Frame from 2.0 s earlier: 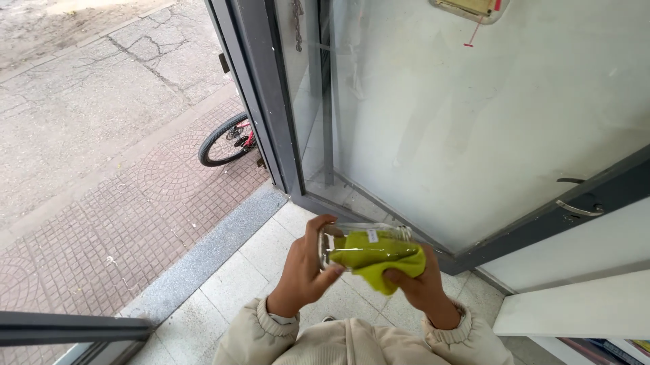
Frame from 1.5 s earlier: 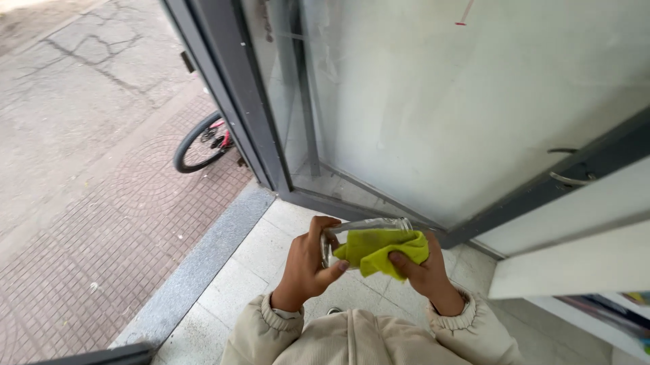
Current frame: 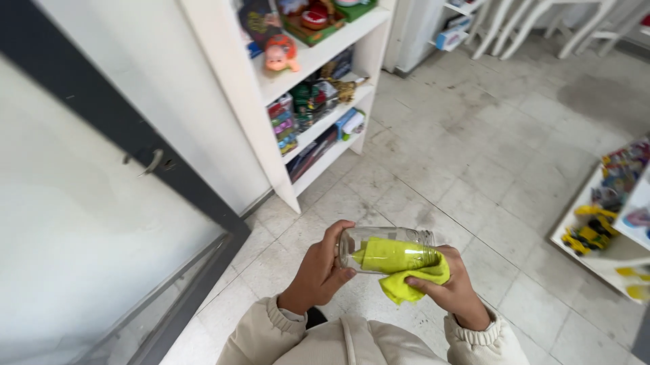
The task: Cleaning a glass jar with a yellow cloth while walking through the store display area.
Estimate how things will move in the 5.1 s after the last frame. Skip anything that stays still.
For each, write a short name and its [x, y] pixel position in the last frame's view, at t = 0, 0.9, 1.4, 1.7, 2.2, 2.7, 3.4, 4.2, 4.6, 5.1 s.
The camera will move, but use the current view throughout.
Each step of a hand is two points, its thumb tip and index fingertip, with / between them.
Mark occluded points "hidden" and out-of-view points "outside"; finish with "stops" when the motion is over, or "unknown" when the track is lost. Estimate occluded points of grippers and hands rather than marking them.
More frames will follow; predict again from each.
clear glass jar: [386, 250] [530, 135] [609, 96] outside outside outside outside outside outside outside
yellow cloth: [406, 268] [531, 158] [615, 95] outside outside outside outside outside outside outside
left hand: [358, 268]/[354, 226] [525, 125]/[534, 100] [593, 78]/[586, 95] outside outside outside outside outside outside outside
right hand: [403, 278]/[416, 276] [550, 156]/[539, 155] [603, 97]/[611, 99] outside outside outside outside outside outside outside

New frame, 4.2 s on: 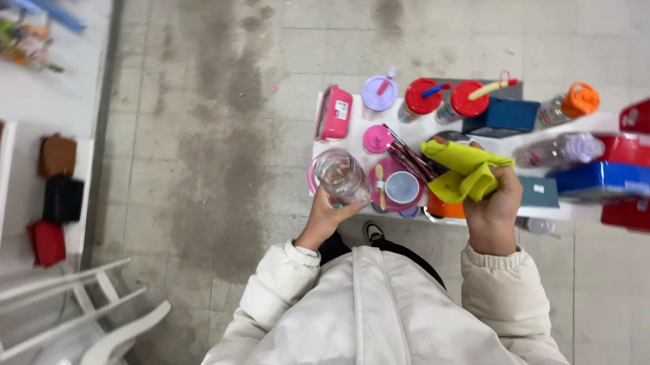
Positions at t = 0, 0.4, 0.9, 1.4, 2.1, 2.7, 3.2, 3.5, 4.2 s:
clear glass jar: [342, 177] [411, 155] [413, 149] [395, 164] [400, 162] [444, 167] [469, 189] [451, 170] [365, 157]
yellow cloth: [462, 170] [527, 225] [521, 186] [518, 149] [492, 152] stops
thin reddish makeup brush: hidden hidden hidden hidden [411, 152] [481, 145] [497, 189] [455, 167] [367, 157]
left hand: [366, 205]/[352, 177] [429, 179]/[407, 138] [428, 163]/[408, 133] [414, 177]/[390, 145] [421, 185]/[398, 140] [452, 193]/[450, 141] [467, 210]/[482, 167] [457, 195]/[462, 149] [384, 171]/[362, 136]
right hand: [492, 169]/[486, 154] [539, 233]/[547, 224] [552, 182]/[554, 183] [469, 156]/[484, 142] [420, 150]/[424, 145] [487, 156]/[483, 144] [507, 203]/[500, 183] [501, 160]/[512, 128] [413, 145]/[414, 146]

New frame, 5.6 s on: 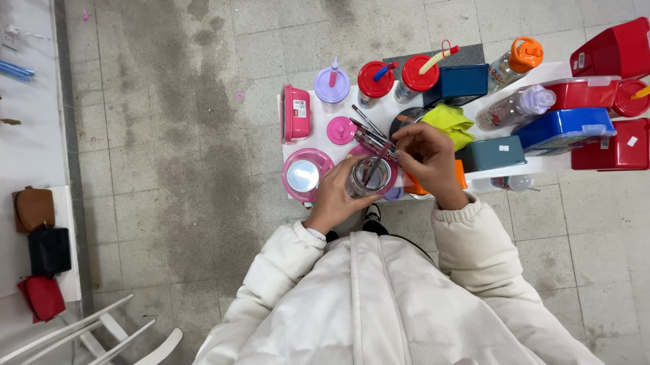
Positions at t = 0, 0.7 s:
clear glass jar: [369, 177] [327, 174]
thin reddish makeup brush: [369, 174] [330, 169]
thin dark makeup brush: [376, 163] [333, 161]
left hand: [380, 197]/[365, 156] [345, 189]/[321, 155]
right hand: [394, 148]/[398, 133] [380, 130]/[379, 130]

